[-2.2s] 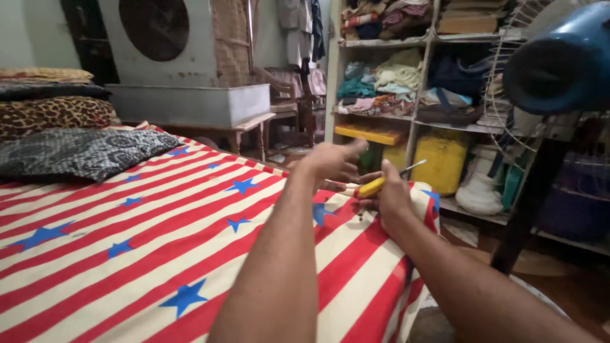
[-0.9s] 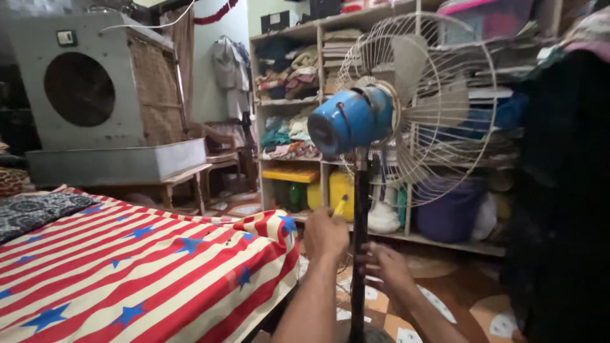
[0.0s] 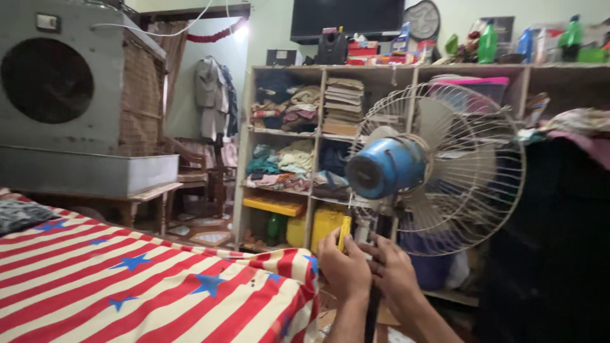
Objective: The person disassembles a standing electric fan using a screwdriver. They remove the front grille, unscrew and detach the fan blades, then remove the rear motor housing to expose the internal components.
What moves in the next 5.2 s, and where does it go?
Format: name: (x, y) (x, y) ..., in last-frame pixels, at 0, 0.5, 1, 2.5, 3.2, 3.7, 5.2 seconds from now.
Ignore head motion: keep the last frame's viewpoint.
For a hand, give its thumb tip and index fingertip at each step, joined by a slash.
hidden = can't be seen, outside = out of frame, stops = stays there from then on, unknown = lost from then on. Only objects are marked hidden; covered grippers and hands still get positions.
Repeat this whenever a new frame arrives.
yellow-handled screwdriver: (346, 225) (330, 212) (399, 118) (412, 150) stops
blue rear motor housing: (377, 170) (377, 170) (377, 170) (358, 158) (347, 157) (349, 158) (339, 190)
standing electric fan: (419, 164) (419, 164) (419, 164) (411, 162) (407, 163) (405, 162) (398, 162)
left hand: (346, 234)/(339, 229) (329, 217)/(320, 212) (410, 123)/(411, 108) (355, 174)/(340, 134) (343, 168)/(322, 139) (345, 167)/(325, 141) (322, 183)/(330, 186)
right hand: (381, 241)/(371, 239) (355, 245)/(366, 214) (393, 139)/(398, 108) (402, 155)/(410, 141) stops

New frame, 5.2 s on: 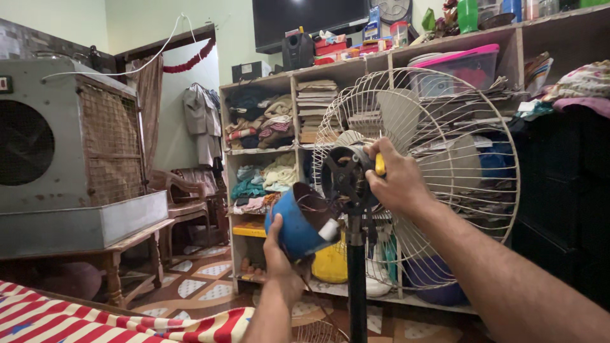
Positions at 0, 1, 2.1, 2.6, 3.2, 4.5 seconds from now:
yellow-handled screwdriver: (380, 161) (378, 161) (387, 323) (385, 308) (489, 254) (494, 245)
blue rear motor housing: (300, 222) (312, 280) (312, 329) outside (466, 327) (466, 327)
left hand: (278, 217)/(296, 214) (283, 283)/(324, 279) (289, 285)/(313, 311) (289, 267)/(296, 280) (322, 224)/(311, 224) (383, 246)/(359, 245)
right hand: (370, 172)/(374, 154) (368, 171)/(373, 153) (371, 328)/(376, 309) (371, 307)/(378, 292) (442, 263)/(476, 247) (464, 252)/(490, 235)

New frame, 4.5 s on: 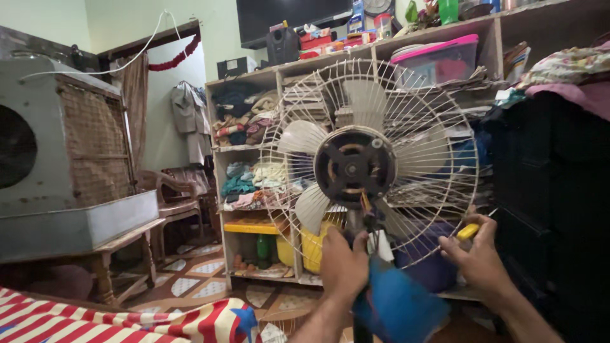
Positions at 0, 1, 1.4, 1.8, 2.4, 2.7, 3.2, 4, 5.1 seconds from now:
yellow-handled screwdriver: (472, 229) (437, 225) (433, 234) (434, 236) (441, 229) (449, 233) (437, 233) (442, 233) (433, 200)
left hand: (364, 235)/(342, 235) (283, 202)/(245, 205) (285, 216)/(278, 226) (290, 219)/(288, 233) (284, 229)/(251, 258) (280, 229)/(262, 250) (267, 234)/(240, 262) (264, 225)/(229, 243) (293, 181)/(267, 152)
right hand: (443, 237)/(469, 219) (418, 235)/(430, 217) (417, 245)/(428, 224) (418, 247)/(431, 221) (424, 245)/(434, 218) (423, 249)/(438, 222) (421, 248)/(429, 223) (433, 249)/(438, 224) (413, 218)/(429, 182)

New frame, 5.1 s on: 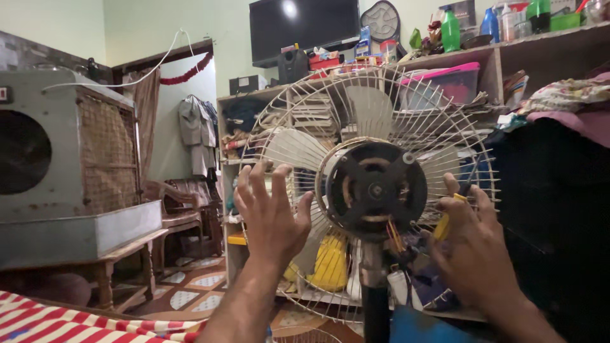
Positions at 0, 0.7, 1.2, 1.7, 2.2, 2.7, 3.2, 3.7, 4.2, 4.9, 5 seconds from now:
yellow-handled screwdriver: (446, 221) (442, 230) (444, 227) (441, 230) (447, 229) (451, 226) (507, 220) (415, 236) (391, 234) (444, 229) (460, 225)
left hand: (310, 196)/(288, 167) (327, 254)/(295, 210) (327, 262)/(268, 226) (332, 263)/(275, 229) (334, 267)/(271, 232) (331, 262)/(266, 232) (349, 247)/(321, 208) (353, 254)/(314, 216) (352, 254)/(313, 216) (358, 256)/(316, 215) (358, 256)/(316, 216)
right hand: (426, 238)/(443, 203) (419, 255)/(438, 212) (416, 266)/(434, 211) (411, 259)/(435, 211) (417, 262)/(440, 209) (423, 266)/(441, 209) (475, 212)/(475, 204) (405, 237)/(416, 220) (377, 237)/(388, 219) (446, 228)/(443, 219) (463, 224)/(458, 216)

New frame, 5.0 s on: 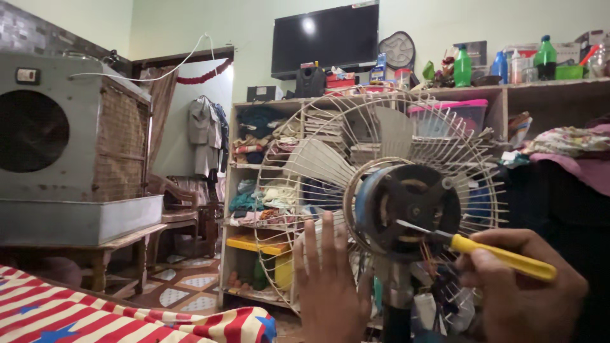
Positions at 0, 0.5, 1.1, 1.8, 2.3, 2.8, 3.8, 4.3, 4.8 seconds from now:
yellow-handled screwdriver: (478, 250) (486, 234) (472, 231) (463, 235) (545, 220) (521, 210) (491, 215) (508, 219) (516, 231)
standing electric fan: (402, 209) (403, 211) (397, 212) (401, 217) (413, 215) (428, 200) (401, 205) stops
left hand: (373, 269)/(338, 225) (375, 273)/(341, 227) (369, 275)/(342, 232) (367, 273)/(339, 228) (367, 184)/(362, 177) (440, 150)/(436, 148) (416, 163)/(401, 161) (416, 163)/(401, 162) (421, 164)/(407, 163)
right hand: (482, 249)/(477, 241) (466, 240)/(468, 223) (406, 255)/(469, 216) (413, 252)/(464, 218) (540, 216)/(521, 199) (522, 211)/(505, 190) (492, 224)/(484, 196) (508, 222)/(496, 199) (520, 232)/(506, 208)

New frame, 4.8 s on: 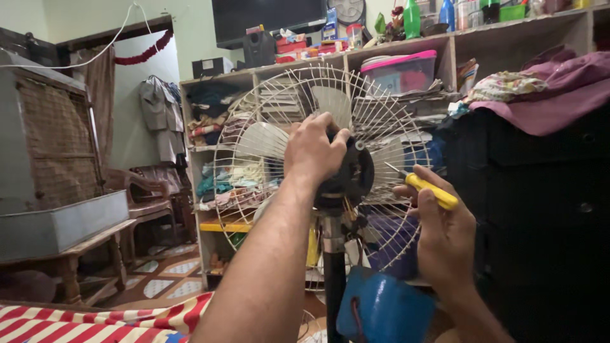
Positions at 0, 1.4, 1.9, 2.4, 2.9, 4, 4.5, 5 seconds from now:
yellow-handled screwdriver: (423, 186) (423, 190) (407, 181) (399, 181) (407, 183) (358, 213) (340, 230) (321, 231)
standing electric fan: (337, 171) (338, 169) (337, 167) (331, 175) (323, 177) (321, 174) stops
left hand: (346, 132)/(335, 132) (348, 129)/(333, 127) (347, 127)/(330, 123) (343, 132)/(331, 131) (351, 218)/(293, 159) (300, 219)/(294, 205) (300, 218)/(288, 206) (299, 219)/(289, 201)
right hand: (424, 187)/(416, 166) (426, 199)/(416, 173) (411, 188)/(400, 162) (398, 188)/(392, 160) (413, 186)/(397, 163) (359, 220)/(359, 204) (337, 238)/(338, 218) (317, 245)/(313, 219)

